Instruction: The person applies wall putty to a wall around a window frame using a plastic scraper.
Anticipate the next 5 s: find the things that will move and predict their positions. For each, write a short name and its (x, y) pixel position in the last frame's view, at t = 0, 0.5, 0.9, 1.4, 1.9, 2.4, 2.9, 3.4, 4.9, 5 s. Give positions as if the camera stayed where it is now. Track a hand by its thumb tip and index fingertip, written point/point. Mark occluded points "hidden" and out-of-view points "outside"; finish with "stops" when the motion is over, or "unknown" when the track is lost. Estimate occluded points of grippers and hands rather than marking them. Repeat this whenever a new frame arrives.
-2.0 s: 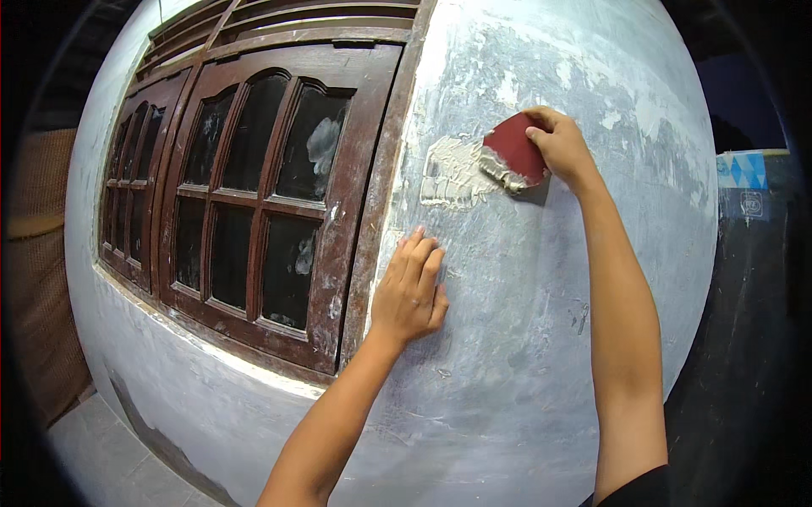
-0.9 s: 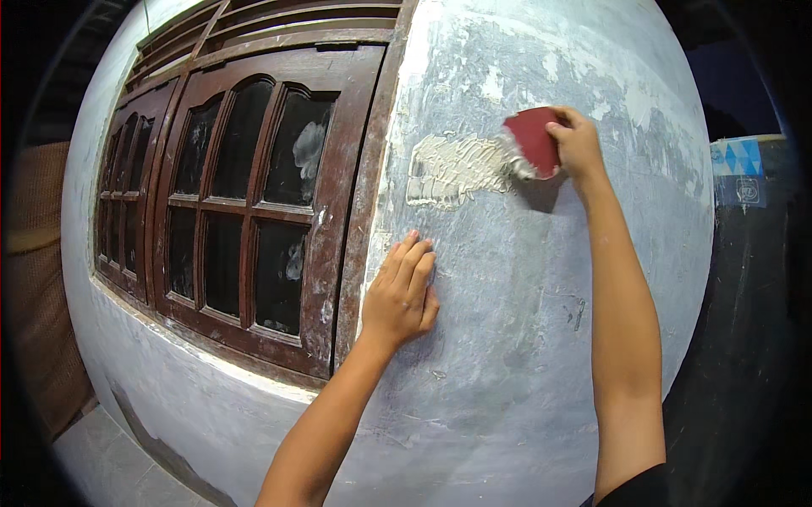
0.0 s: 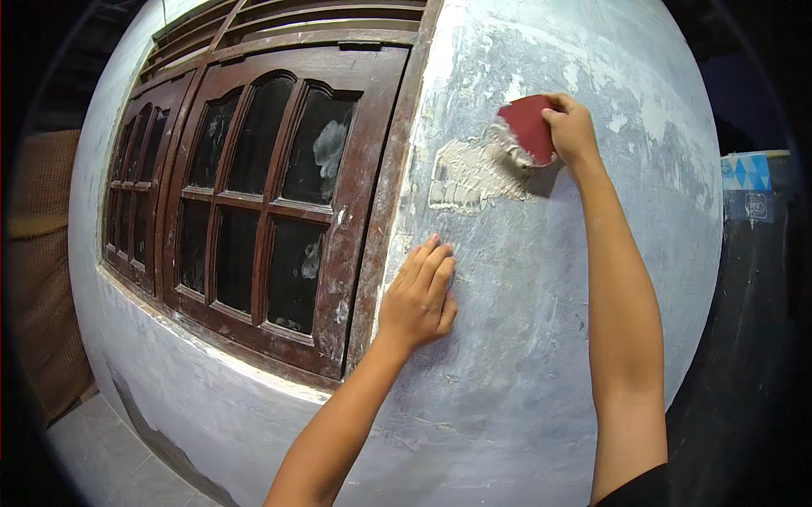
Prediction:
red plastic putty scraper: (527, 131) (542, 145) (548, 141) (557, 156) (548, 171) (568, 172) (576, 248) (586, 406) outside outside
right hand: (539, 114)/(529, 99) (557, 124)/(553, 113) (564, 127)/(555, 114) (576, 141)/(570, 129) (575, 151)/(570, 141) (585, 161)/(580, 148) (603, 225)/(594, 217) (605, 392)/(600, 388) outside outside

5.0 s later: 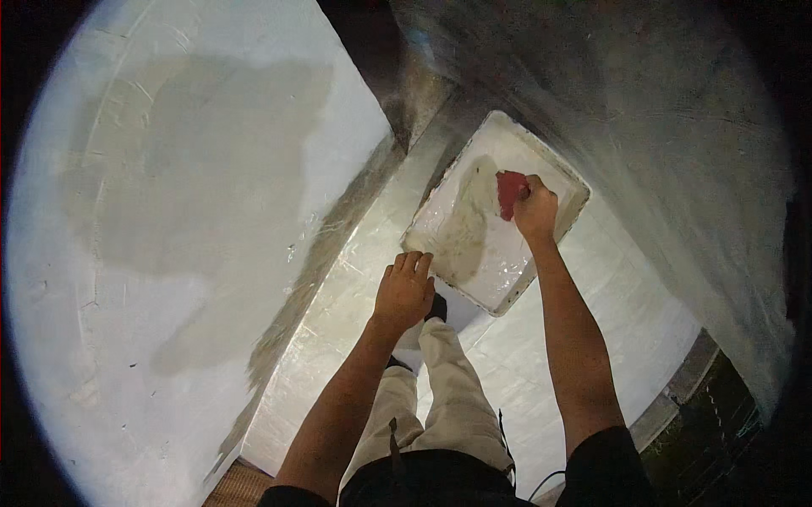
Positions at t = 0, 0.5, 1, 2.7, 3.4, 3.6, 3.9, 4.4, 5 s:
left hand: (428, 283)/(426, 256) (425, 289)/(423, 264) (416, 298)/(414, 273) (173, 452)/(101, 441) unknown

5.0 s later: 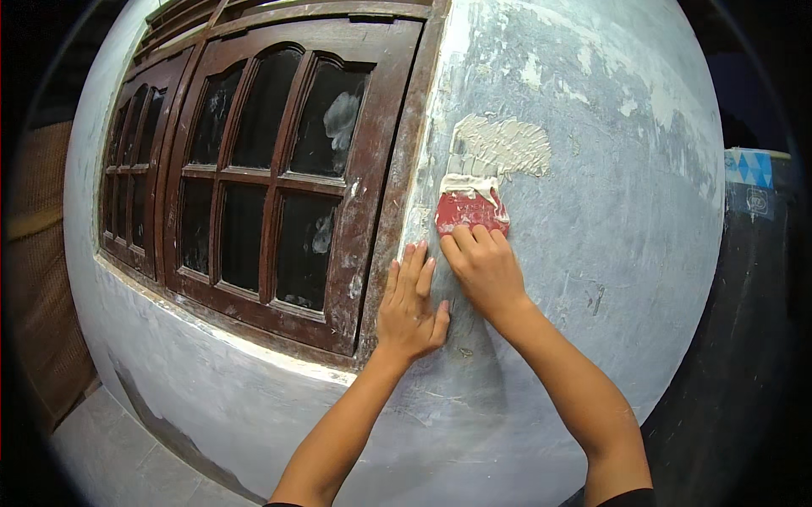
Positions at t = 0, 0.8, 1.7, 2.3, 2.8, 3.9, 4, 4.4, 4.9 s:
red plastic putty scraper: (471, 208) (488, 151) (492, 153) (482, 133) (514, 112) (521, 152) (543, 146) (543, 162) (558, 169)
left hand: (444, 303)/(430, 256) (446, 304)/(436, 262) (444, 304)/(436, 266) (444, 305)/(437, 268) stops
right hand: (454, 254)/(456, 253) (505, 130)/(491, 112) (509, 124)/(496, 106) (496, 105)/(482, 88) (520, 97)/(506, 81) (538, 128)/(528, 113) (553, 125)/(545, 111) (559, 143)/(550, 129) (586, 174)/(592, 163)

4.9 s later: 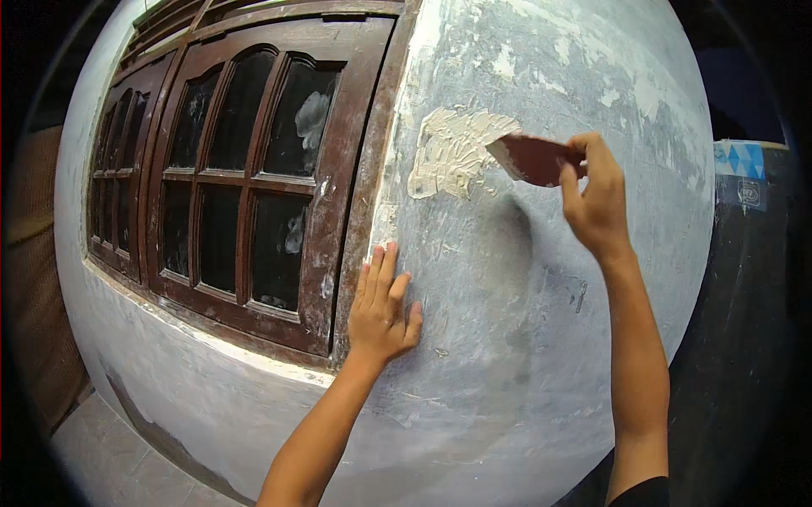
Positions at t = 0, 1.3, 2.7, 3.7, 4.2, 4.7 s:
red plastic putty scraper: (533, 160) (506, 205) (513, 143) (545, 152) (515, 158) (530, 174)
right hand: (563, 164)/(570, 152) (501, 252)/(508, 253) (526, 115)/(519, 104) (562, 129)/(554, 119) (543, 136)/(534, 129) (553, 149)/(547, 141)

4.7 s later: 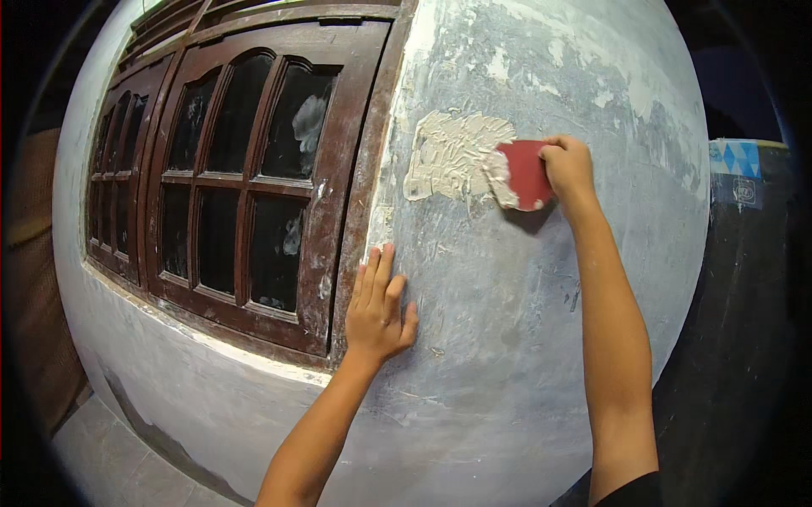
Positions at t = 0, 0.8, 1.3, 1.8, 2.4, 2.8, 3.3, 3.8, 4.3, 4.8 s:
red plastic putty scraper: (521, 175) (545, 159) (536, 172) (546, 166) (546, 163) (545, 177) (573, 323) (600, 410) (581, 446) (560, 496)
right hand: (544, 150)/(538, 142) (569, 142)/(562, 136) (560, 153)/(554, 145) (568, 149)/(562, 140) (572, 146)/(567, 136) (570, 158)/(564, 151) (599, 307)/(594, 303) (619, 395)/(615, 395) (597, 437)/(594, 438) (571, 492)/(570, 492)

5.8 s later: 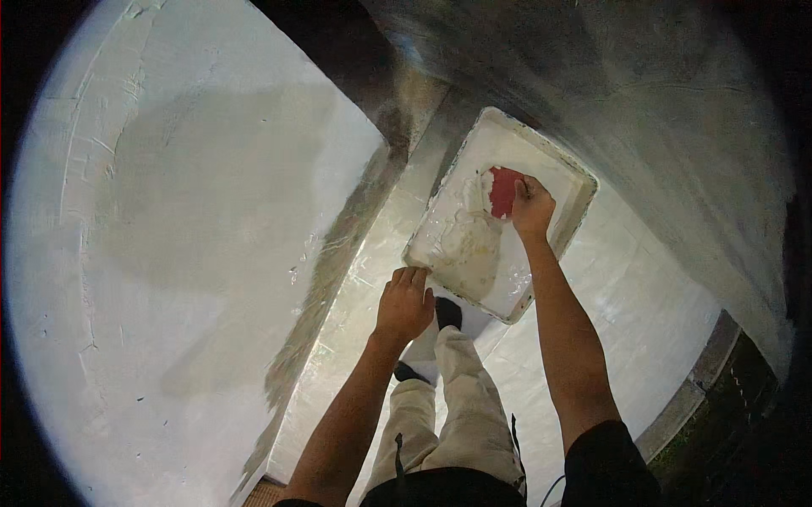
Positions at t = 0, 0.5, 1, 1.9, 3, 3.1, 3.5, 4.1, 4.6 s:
red plastic putty scraper: (502, 193) (492, 194) (521, 203) (456, 449) outside outside outside hidden outside
left hand: (427, 293)/(426, 271) (413, 306)/(410, 283) (370, 318)/(363, 291) (359, 457)/(350, 476) (335, 455)/(308, 500) (335, 453)/(306, 499) (338, 449)/(306, 491) (338, 445)/(305, 483) (335, 441)/(306, 478)
right hand: (516, 182)/(519, 176) (513, 185)/(507, 180) (557, 201)/(546, 189) (512, 451)/(510, 432) outside outside outside unknown

